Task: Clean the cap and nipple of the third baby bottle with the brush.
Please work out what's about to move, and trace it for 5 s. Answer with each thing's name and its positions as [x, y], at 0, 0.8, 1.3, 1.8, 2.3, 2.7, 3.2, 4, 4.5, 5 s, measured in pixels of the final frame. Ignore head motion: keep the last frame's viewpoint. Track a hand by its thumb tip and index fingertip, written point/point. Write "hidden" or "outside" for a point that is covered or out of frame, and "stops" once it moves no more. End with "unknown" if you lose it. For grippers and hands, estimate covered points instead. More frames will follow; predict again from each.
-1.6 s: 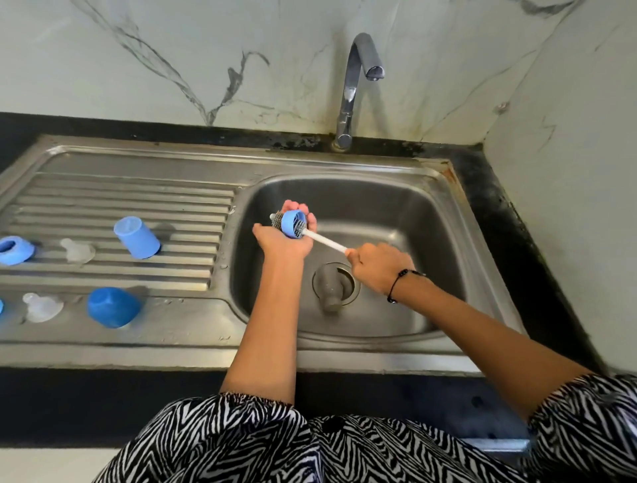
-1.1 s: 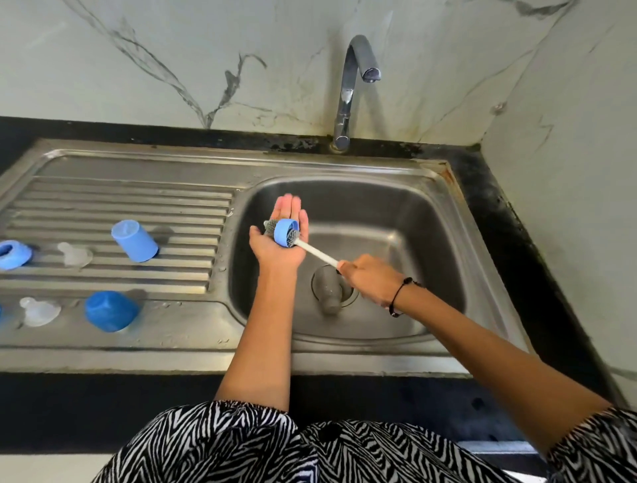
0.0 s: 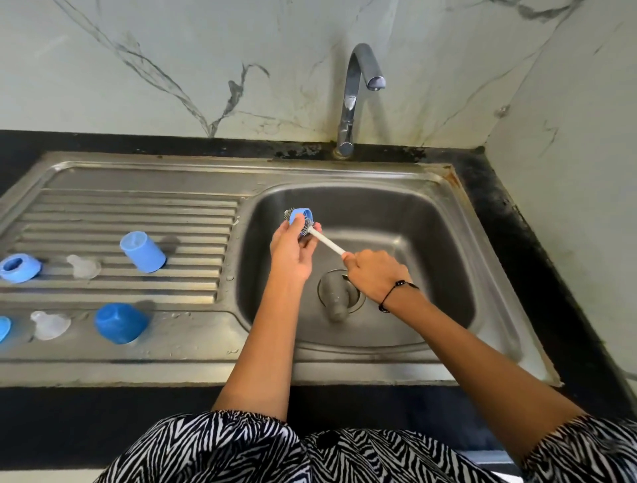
white and grey bottle brush: [335, 248] [333, 234] [330, 255] [337, 238] [330, 247] [344, 268] [362, 274] [383, 273] [389, 275] [376, 255]
blue bottle screw ring: [301, 219] [292, 208] [300, 227] [295, 219] [275, 228] [296, 250] [313, 292] [302, 298] stops
left hand: [305, 219]/[307, 217] [290, 198]/[300, 202] [298, 219]/[304, 225] [294, 211]/[299, 220] [287, 220]/[286, 224] [288, 239]/[299, 250] [305, 283]/[307, 284] [354, 275]/[353, 274] [351, 288]/[349, 291] [320, 254]/[321, 243]
right hand: [346, 249]/[354, 269] [343, 234]/[348, 238] [341, 261]/[332, 276] [359, 244]/[351, 234] [349, 250]/[343, 244] [361, 269]/[357, 273] [373, 270]/[373, 279] [392, 272]/[396, 279] [396, 273]/[396, 282] [388, 257]/[382, 266]

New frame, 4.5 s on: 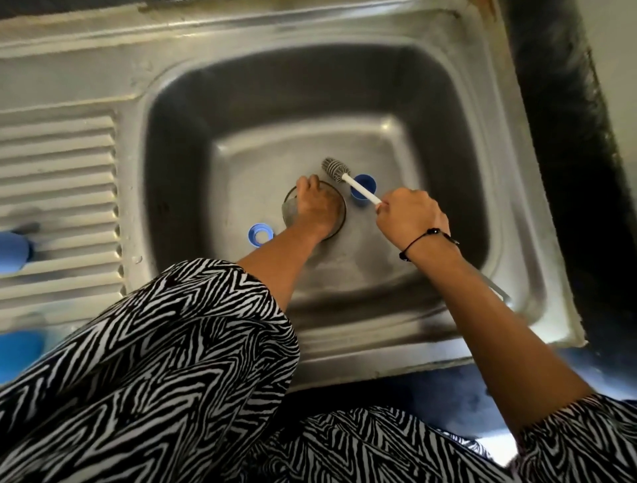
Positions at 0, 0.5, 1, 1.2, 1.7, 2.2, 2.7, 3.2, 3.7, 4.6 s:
white and grey bottle brush: [372, 197] [350, 186] [316, 246] [304, 240] [302, 230] [306, 221] [317, 222] [335, 240] [323, 218] [331, 239]
clear bottle nipple: hidden [272, 165] [245, 212] [247, 201] [205, 172] [219, 183] [251, 202] [189, 210] [236, 183] [218, 196]
left hand: [326, 207]/[324, 209] [272, 180]/[267, 168] [248, 207]/[245, 201] [250, 188]/[253, 179] [184, 138]/[201, 155] [225, 159]/[219, 163] [253, 173]/[269, 189] [221, 181]/[210, 202] [245, 161]/[251, 157] [232, 160]/[215, 179]
right hand: [382, 196]/[383, 205] [368, 190]/[361, 198] [344, 248]/[342, 243] [346, 249]/[344, 236] [322, 244]/[308, 260] [334, 227]/[330, 221] [366, 236]/[361, 225] [343, 237]/[323, 271] [339, 220]/[335, 240] [342, 238]/[323, 271]

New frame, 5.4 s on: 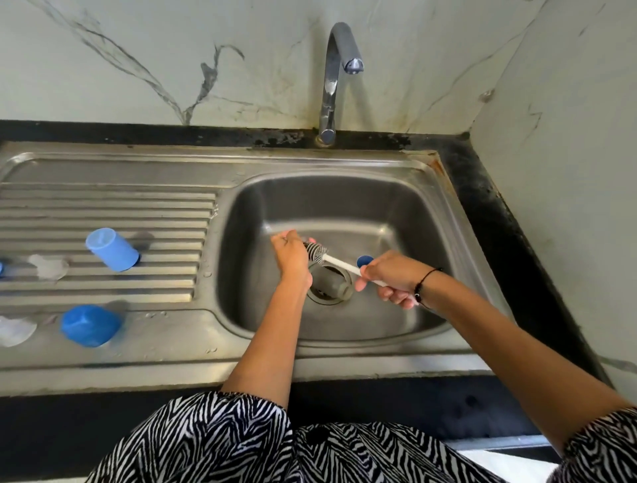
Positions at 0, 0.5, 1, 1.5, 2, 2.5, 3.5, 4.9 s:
white and grey bottle brush: [350, 269] [352, 268] [346, 277] [359, 271] [403, 261] [377, 250] [349, 257] [351, 226]
clear bottle nipple: [305, 248] [317, 282] hidden hidden hidden hidden hidden hidden
light blue bottle cap: [364, 263] [364, 263] [364, 263] [364, 263] [345, 254] [323, 244] [290, 208] [299, 202]
left hand: [292, 234]/[293, 235] [311, 270]/[316, 277] [310, 289]/[311, 285] [319, 278]/[316, 269] [380, 267]/[369, 247] [326, 230]/[329, 234] [311, 203]/[312, 200] [289, 182]/[298, 186]
right hand: [363, 277]/[356, 291] [361, 265]/[366, 276] [353, 275]/[356, 283] [365, 269]/[365, 272] [414, 264]/[411, 264] [383, 255]/[379, 264] [367, 266]/[349, 277] [363, 230]/[362, 230]

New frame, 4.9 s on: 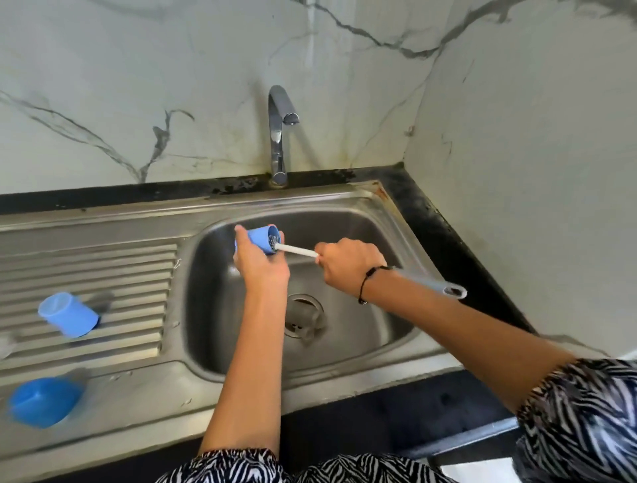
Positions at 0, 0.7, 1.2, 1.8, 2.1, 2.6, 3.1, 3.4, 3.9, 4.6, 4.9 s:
white and grey bottle brush: [310, 254] [302, 249] [307, 263] [314, 257] [308, 277] [307, 272] [300, 256] [310, 260] [312, 270] [320, 281] [315, 282]
light blue bottle cap: [260, 240] [261, 224] [267, 249] [274, 237] [267, 254] [258, 247] [257, 235] [266, 245] [266, 246] [250, 286] [268, 292]
left hand: [247, 223]/[257, 226] [259, 220]/[256, 216] [257, 234]/[261, 238] [266, 225]/[274, 224] [260, 227]/[263, 233] [262, 224]/[263, 223] [254, 217]/[258, 213] [255, 219]/[263, 225] [264, 227]/[267, 230] [258, 270]/[254, 281] [276, 289]/[261, 296]
right hand: [321, 256]/[321, 257] [311, 256]/[316, 260] [315, 267]/[321, 274] [320, 259]/[327, 272] [313, 277]/[322, 288] [312, 271]/[325, 285] [305, 262]/[324, 282] [314, 260]/[326, 270] [317, 271]/[327, 282] [328, 285]/[340, 291] [324, 290]/[330, 294]

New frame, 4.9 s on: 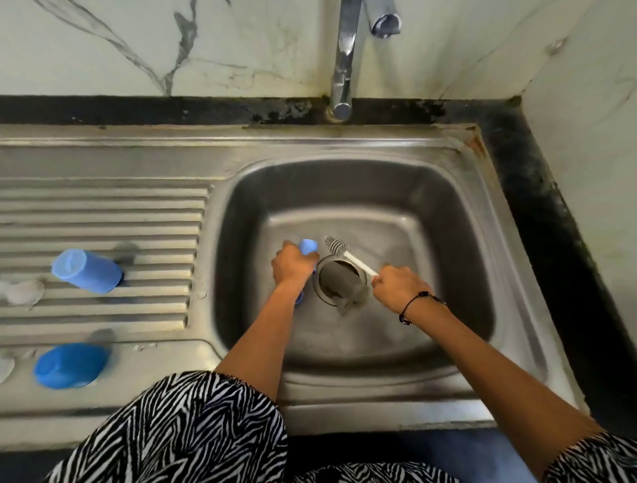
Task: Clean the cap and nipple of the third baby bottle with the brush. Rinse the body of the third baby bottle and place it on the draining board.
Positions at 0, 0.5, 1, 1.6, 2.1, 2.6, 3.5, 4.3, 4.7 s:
white and grey bottle brush: [368, 270] [364, 264] [379, 262] [523, 223] [597, 230] [577, 206] [582, 247] stops
light blue bottle cap: [308, 248] [312, 254] [321, 252] [317, 262] stops
chrome tap lever: [344, 53] [344, 53] [344, 53] [344, 53] [344, 53] [344, 53] [343, 77] [320, 109] [320, 107]
left hand: [318, 253]/[299, 255] [317, 253]/[297, 245] [324, 251]/[309, 241] [455, 247]/[451, 232] [545, 243]/[542, 229] [526, 228]/[525, 220] [329, 137]/[335, 141] [341, 174]/[353, 177] [329, 214]/[332, 228]
right hand: [376, 272]/[381, 274] [372, 270]/[372, 269] [391, 271]/[388, 263] [539, 269]/[522, 226] [594, 261]/[588, 250] [547, 279]/[558, 272] [338, 135]/[349, 81] [357, 124]/[325, 107] [352, 222]/[338, 226]

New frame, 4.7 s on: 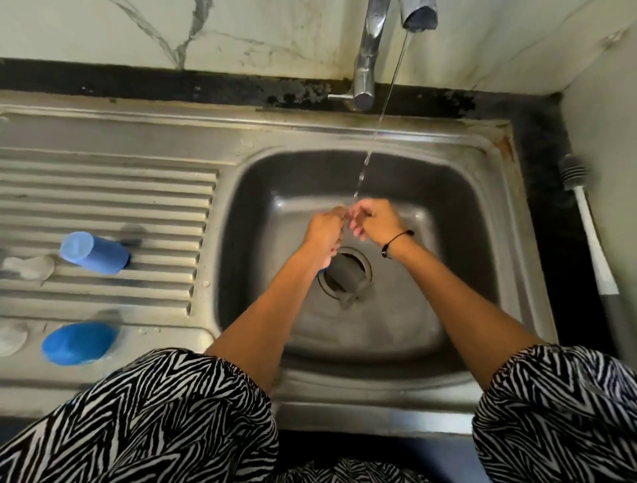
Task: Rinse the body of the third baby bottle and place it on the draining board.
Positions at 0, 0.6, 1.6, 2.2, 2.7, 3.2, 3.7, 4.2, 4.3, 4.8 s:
clear baby bottle body: [348, 276] [353, 261] [375, 93] [373, 99] [378, 155] [376, 158] [370, 117] [389, 133] [388, 133] [383, 119]
left hand: [339, 209]/[341, 225] [336, 239]/[340, 240] [354, 100]/[385, 104] [350, 116]/[371, 112] [384, 56]/[391, 92] [377, 89]/[386, 105] [370, 73]/[386, 95] [357, 68]/[382, 93] [362, 74]/[384, 101] [367, 91]/[401, 101]
right hand: [363, 218]/[348, 221] [346, 264]/[366, 251] [359, 91]/[375, 68] [352, 121]/[385, 87] [367, 75]/[361, 100] [373, 69]/[378, 80] [366, 105]/[380, 76] [363, 54]/[362, 85] [367, 45]/[363, 75] [376, 59]/[365, 74]

